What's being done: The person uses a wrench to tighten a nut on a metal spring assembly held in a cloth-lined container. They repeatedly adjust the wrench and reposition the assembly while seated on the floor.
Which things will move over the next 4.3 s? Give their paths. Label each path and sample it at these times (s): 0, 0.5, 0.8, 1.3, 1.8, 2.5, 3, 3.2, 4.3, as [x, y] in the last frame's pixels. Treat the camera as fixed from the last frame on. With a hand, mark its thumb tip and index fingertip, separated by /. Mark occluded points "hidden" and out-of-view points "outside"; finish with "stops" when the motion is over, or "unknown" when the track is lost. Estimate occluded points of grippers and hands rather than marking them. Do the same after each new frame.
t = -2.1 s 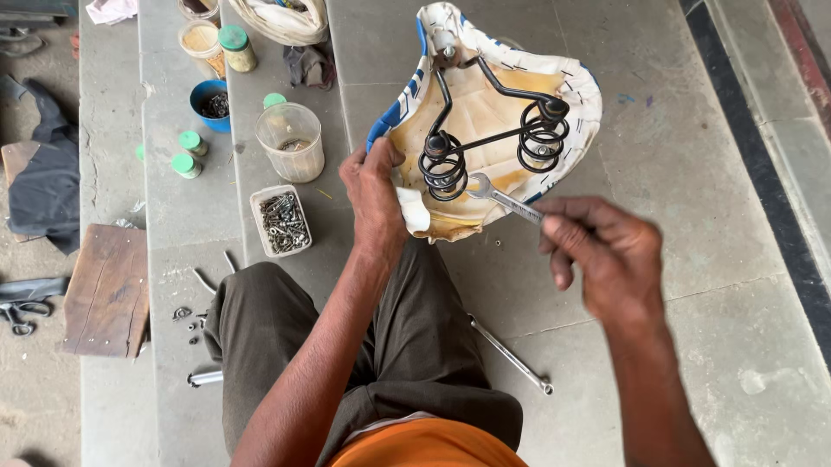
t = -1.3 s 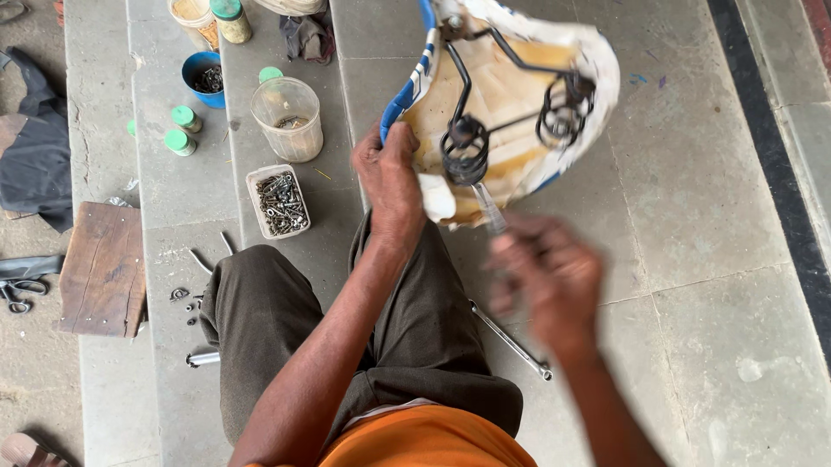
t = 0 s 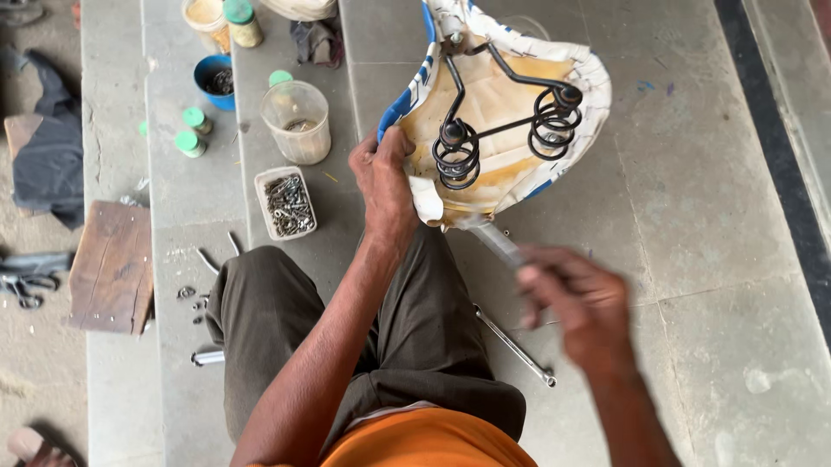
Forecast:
bicycle saddle with black springs: [496, 110] [512, 123] [520, 126] [528, 129] [511, 128] [517, 129] [498, 114] [501, 119] [523, 123]
silver open-ended wrench: [506, 249] [538, 197] [535, 195] [551, 195] [476, 251] [536, 192] [522, 248] [533, 209] [544, 202]
left hand: [400, 131]/[403, 149] [413, 140]/[413, 160] [423, 144]/[431, 155] [431, 142]/[438, 156] [421, 143]/[431, 154] [423, 140]/[427, 160] [406, 135]/[410, 156] [408, 143]/[409, 162] [431, 137]/[432, 153]
right hand: [526, 266]/[519, 246] [566, 206]/[555, 193] [560, 201]/[550, 189] [581, 203]/[578, 188] [470, 280]/[480, 230] [560, 198]/[554, 183] [534, 269]/[528, 240] [556, 227]/[545, 208] [568, 215]/[557, 199]

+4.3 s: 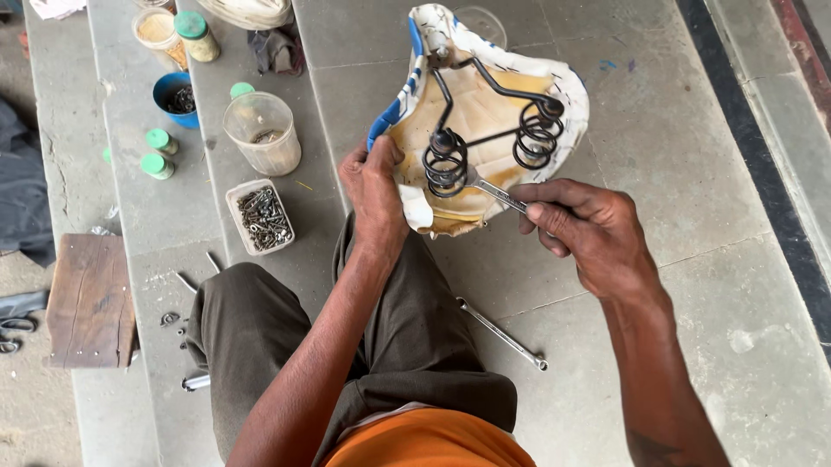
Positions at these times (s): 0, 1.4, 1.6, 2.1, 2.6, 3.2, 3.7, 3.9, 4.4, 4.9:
bicycle saddle with black springs: [480, 123] [469, 119] [467, 112] [471, 117] [481, 110] [434, 90] [458, 101] [451, 99] [431, 89] [446, 102]
silver open-ended wrench: [509, 200] [468, 253] [514, 212] [502, 185] [497, 179] [492, 210] [481, 170] [479, 164] [451, 239] [475, 170]
left hand: [391, 146]/[394, 162] [383, 142]/[392, 157] [376, 145]/[384, 161] [380, 141]/[383, 160] [389, 130]/[403, 132] [344, 127]/[350, 145] [363, 128]/[370, 144] [363, 124]/[372, 140] [340, 121]/[351, 143] [356, 130]/[364, 146]
right hand: [533, 211]/[521, 196] [480, 275]/[480, 241] [536, 241]/[530, 218] [526, 189]/[514, 176] [511, 184]/[508, 172] [512, 233]/[508, 219] [508, 171]/[499, 159] [498, 169]/[490, 156] [462, 266]/[455, 234] [498, 175]/[486, 165]

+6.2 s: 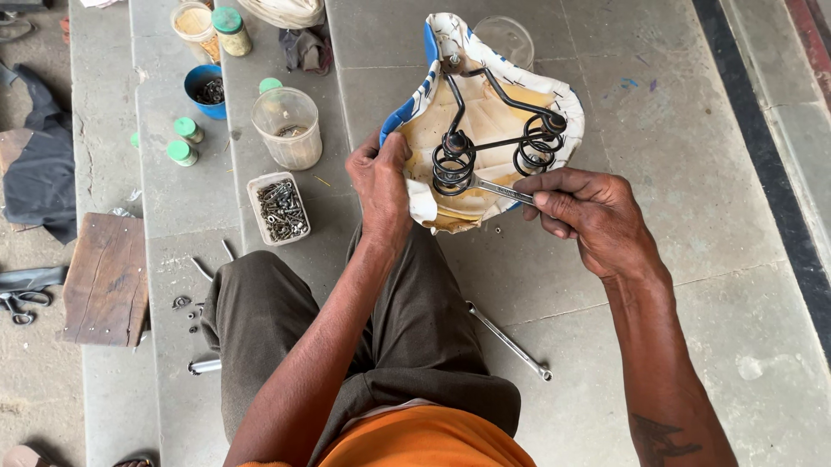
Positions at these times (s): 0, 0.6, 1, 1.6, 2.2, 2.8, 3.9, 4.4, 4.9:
bicycle saddle with black springs: [483, 127] [484, 130] [480, 122] [489, 128] [498, 133] [496, 130] [503, 144] [479, 138] [478, 115]
silver open-ended wrench: [513, 195] [501, 210] [505, 247] [509, 194] [512, 215] [512, 205] [481, 252] [438, 272] [539, 194]
left hand: [400, 144]/[407, 158] [403, 139]/[416, 145] [393, 141]/[400, 154] [407, 141]/[422, 135] [417, 145]/[429, 138] [418, 146]/[426, 129] [425, 153]/[432, 136] [403, 151]/[415, 159] [388, 139]/[394, 151]
right hand: [538, 201]/[526, 191] [506, 213]/[504, 197] [517, 266]/[513, 242] [526, 198]/[514, 186] [526, 224]/[517, 210] [525, 211]/[514, 201] [491, 271]/[490, 250] [436, 292]/[433, 289] [566, 211]/[556, 200]

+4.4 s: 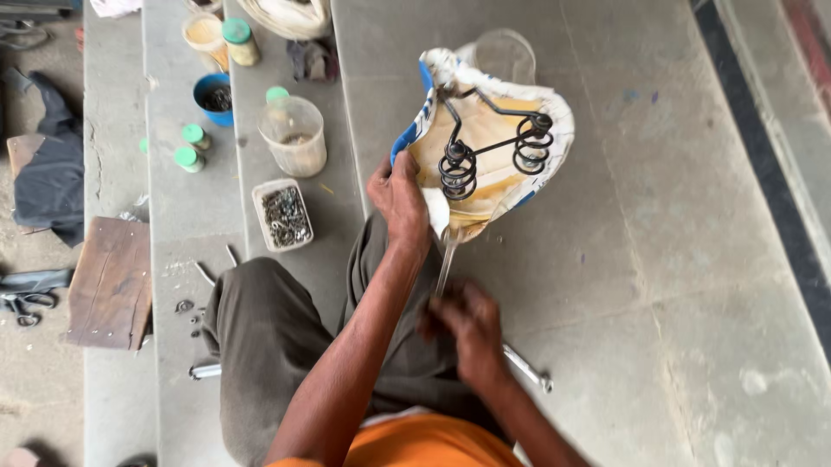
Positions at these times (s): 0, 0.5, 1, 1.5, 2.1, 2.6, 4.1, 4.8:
bicycle saddle with black springs: [483, 143] [482, 120] [493, 124] [481, 117] [489, 121] [469, 112] [490, 127] [503, 138]
silver open-ended wrench: [443, 275] [542, 198] [527, 189] [472, 257] [516, 193] [513, 227] [455, 245] [528, 200]
left hand: [409, 155]/[420, 163] [394, 144]/[400, 156] [403, 141]/[416, 141] [395, 134]/[402, 149] [400, 138]/[409, 149] [379, 137]/[387, 153] [401, 137]/[412, 150] [417, 143]/[426, 153]
right hand: [440, 295]/[437, 292] [570, 216]/[560, 204] [554, 191]/[540, 180] [490, 277]/[487, 259] [543, 202]/[534, 194] [529, 252]/[524, 237] [458, 275]/[460, 257] [554, 207]/[542, 196]

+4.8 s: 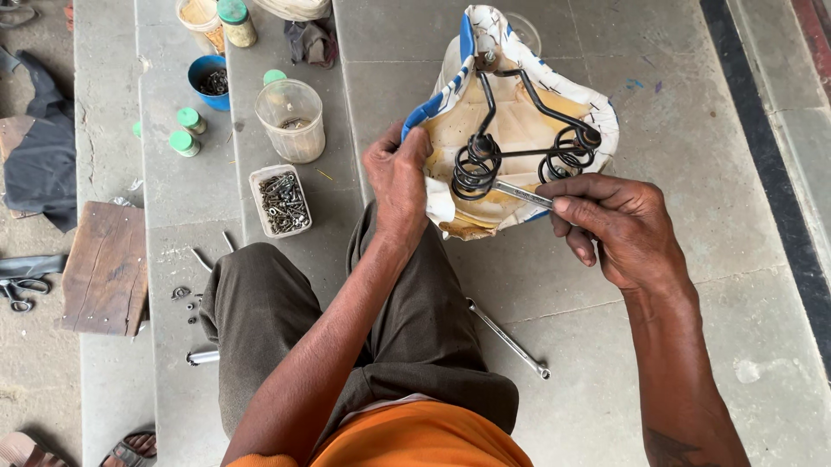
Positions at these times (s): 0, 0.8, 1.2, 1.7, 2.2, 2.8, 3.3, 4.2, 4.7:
bicycle saddle with black springs: [509, 132] [490, 116] [506, 129] [493, 136] [498, 130] [502, 133] [489, 129] stops
silver open-ended wrench: [532, 197] [524, 234] [527, 201] [484, 261] [529, 209] [493, 229] [520, 224] [510, 212] [510, 249]
left hand: [420, 134]/[429, 146] [401, 136]/[406, 149] [416, 136]/[425, 150] [406, 135]/[418, 138] [407, 138]/[417, 145] [411, 134]/[423, 138] [402, 142]/[413, 149] [410, 137]/[421, 148] [403, 142]/[413, 151]
right hand: [559, 205]/[547, 193] [541, 259]/[533, 245] [556, 209]/[542, 198] [498, 283]/[489, 260] [557, 218]/[547, 204] [500, 237]/[497, 225] [547, 240]/[533, 224] [526, 216]/[518, 203] [528, 267]/[519, 245]

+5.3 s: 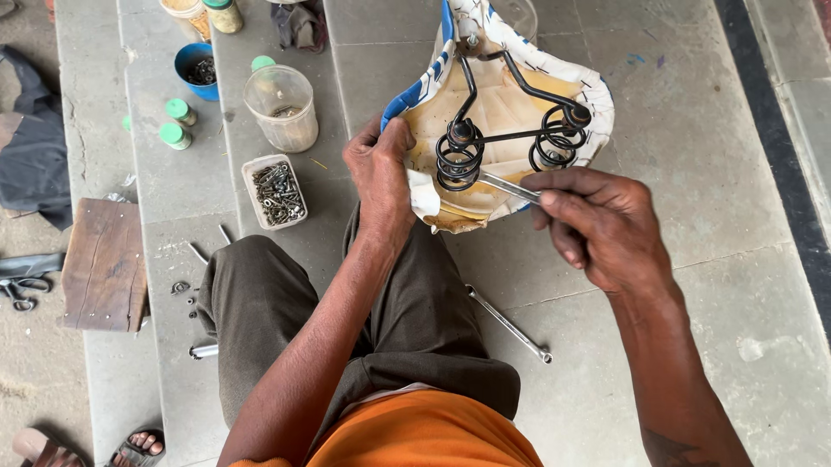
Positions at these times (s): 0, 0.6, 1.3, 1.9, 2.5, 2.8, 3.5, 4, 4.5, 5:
bicycle saddle with black springs: [499, 117] [503, 119] [495, 108] [492, 113] [505, 120] [501, 120] [476, 115] [417, 101] [427, 115] [427, 123]
silver open-ended wrench: [522, 193] [520, 202] [491, 262] [519, 193] [522, 195] [513, 204] [446, 236] [559, 164] [545, 151] [544, 212]
left hand: [404, 130]/[411, 142] [411, 126]/[424, 126] [397, 127]/[409, 131] [396, 129]/[407, 134] [409, 130]/[424, 128] [404, 132]/[416, 129] [384, 133]/[398, 136] [321, 115]/[317, 132] [327, 116]/[326, 129] [335, 125]/[338, 135]
right hand: [549, 200]/[534, 186] [542, 213]/[526, 195] [497, 288]/[498, 245] [548, 196]/[535, 184] [546, 204]/[536, 191] [529, 219]/[521, 205] [440, 270]/[448, 233] [591, 178]/[584, 165] [570, 143]/[557, 138] [565, 241]/[563, 217]

